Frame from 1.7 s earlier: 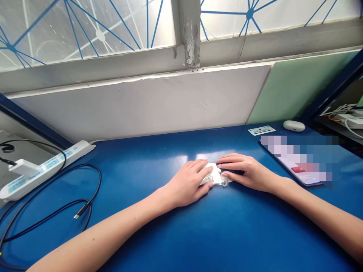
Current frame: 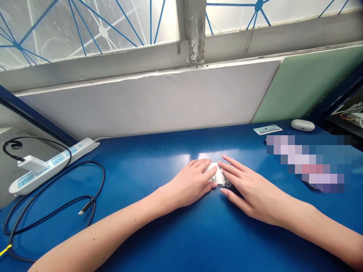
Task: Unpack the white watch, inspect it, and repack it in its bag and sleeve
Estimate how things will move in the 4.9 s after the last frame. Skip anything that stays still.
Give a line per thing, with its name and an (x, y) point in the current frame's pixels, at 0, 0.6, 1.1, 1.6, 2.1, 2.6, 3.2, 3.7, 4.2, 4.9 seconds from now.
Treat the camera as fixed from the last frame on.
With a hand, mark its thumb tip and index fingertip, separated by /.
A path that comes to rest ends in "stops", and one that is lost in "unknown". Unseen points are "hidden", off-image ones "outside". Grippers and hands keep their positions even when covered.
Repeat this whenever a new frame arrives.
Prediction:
white watch in clear bag with card and tag: (216, 174) (216, 173) (216, 173) (215, 172) (218, 171) (227, 168) (225, 173) (224, 174) (224, 175) (228, 178)
left hand: (217, 185)/(219, 171) (218, 183)/(219, 172) (219, 187)/(217, 172) (219, 185)/(219, 159) (216, 185)/(223, 162) (216, 184)/(213, 164) (220, 192)/(217, 157) (222, 195)/(213, 156) (222, 194)/(213, 159) (213, 173)/(209, 164)
right hand: (224, 191)/(214, 170) (221, 186)/(214, 173) (226, 169)/(217, 172) (230, 166)/(218, 161) (235, 162)/(230, 163) (234, 150)/(231, 154) (229, 154)/(225, 156) (228, 156)/(224, 158) stops

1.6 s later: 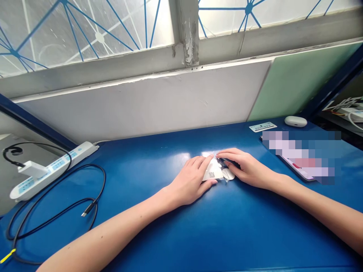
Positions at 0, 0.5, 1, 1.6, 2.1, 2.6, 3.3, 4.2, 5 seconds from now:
white watch in clear bag with card and tag: (213, 169) (215, 168) (224, 166) (222, 170) (222, 171) (222, 172) (226, 175) (222, 172) (218, 171)
left hand: (217, 182)/(216, 157) (214, 181)/(219, 159) (214, 181)/(210, 162) (218, 188)/(214, 155) (220, 191)/(210, 154) (220, 190)/(210, 157) (211, 170)/(207, 162) (221, 194)/(210, 159) (216, 193)/(212, 156)
right hand: (227, 163)/(215, 159) (231, 159)/(227, 160) (230, 148)/(227, 152) (225, 151)/(222, 153) (225, 153)/(221, 156) (226, 155)/(222, 156) (225, 155)/(221, 157) (225, 163)/(217, 155) (228, 188)/(216, 153)

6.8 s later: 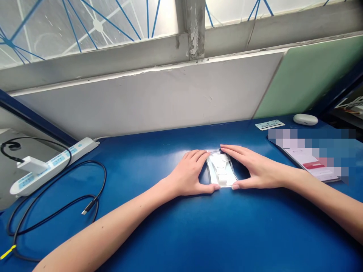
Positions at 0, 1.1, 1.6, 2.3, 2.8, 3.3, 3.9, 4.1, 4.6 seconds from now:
white watch in clear bag with card and tag: (221, 169) (218, 163) (217, 163) (210, 153) (213, 158) stops
left hand: (219, 191)/(213, 156) (211, 181)/(210, 149) (211, 180)/(210, 150) (195, 160)/(201, 149) (206, 165)/(205, 152) (208, 168)/(206, 152) (211, 171)/(204, 151) (208, 175)/(204, 151) (206, 175)/(205, 152)
right hand: (235, 187)/(222, 148) (232, 176)/(223, 146) (231, 178)/(221, 147) (231, 164)/(222, 154) (230, 167)/(222, 149) (230, 167)/(222, 145) (231, 169)/(222, 146) stops

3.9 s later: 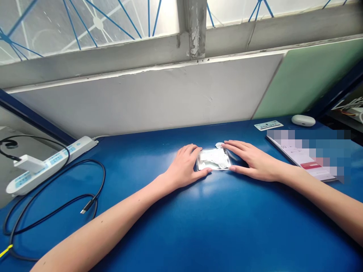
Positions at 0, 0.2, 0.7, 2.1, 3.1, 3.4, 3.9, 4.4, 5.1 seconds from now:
white watch in clear bag with card and tag: (213, 159) (213, 160) (213, 160) (214, 159) (219, 164) (218, 163) (218, 163) (214, 159) (214, 159)
left hand: (211, 171)/(203, 150) (207, 175)/(204, 151) (205, 175)/(205, 151) (206, 170)/(203, 153) (206, 175)/(208, 152) (206, 171)/(204, 152) (207, 177)/(206, 152) (206, 173)/(202, 150) (206, 171)/(202, 149)
right hand: (230, 169)/(221, 146) (231, 168)/(221, 146) (231, 169)/(223, 145) (232, 173)/(222, 145) (231, 156)/(221, 148) (233, 157)/(224, 152) (229, 168)/(219, 156) (229, 167)/(221, 148) (229, 166)/(222, 147)

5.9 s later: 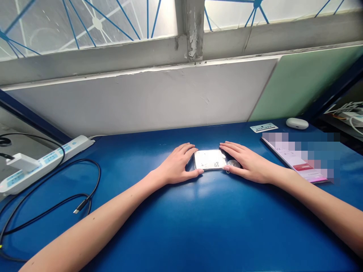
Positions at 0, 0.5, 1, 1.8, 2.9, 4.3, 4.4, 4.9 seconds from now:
right hand: (225, 169)/(219, 147) (224, 169)/(219, 147) (225, 168)/(220, 146) (223, 167)/(217, 153) (223, 159)/(217, 152) stops

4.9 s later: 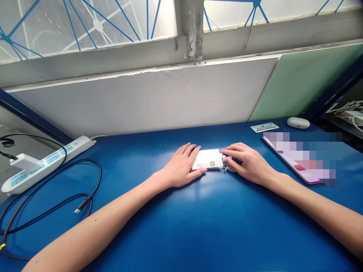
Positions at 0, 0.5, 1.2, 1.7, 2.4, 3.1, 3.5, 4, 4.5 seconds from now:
left hand: (206, 170)/(201, 149) (207, 174)/(201, 153) (210, 176)/(206, 155) stops
right hand: (225, 158)/(220, 154) (223, 166)/(215, 161) (222, 167)/(217, 164) (221, 164)/(217, 164) (222, 165)/(219, 161) (228, 161)/(223, 159) (230, 164)/(224, 158) (222, 167)/(217, 157) (227, 168)/(223, 160)

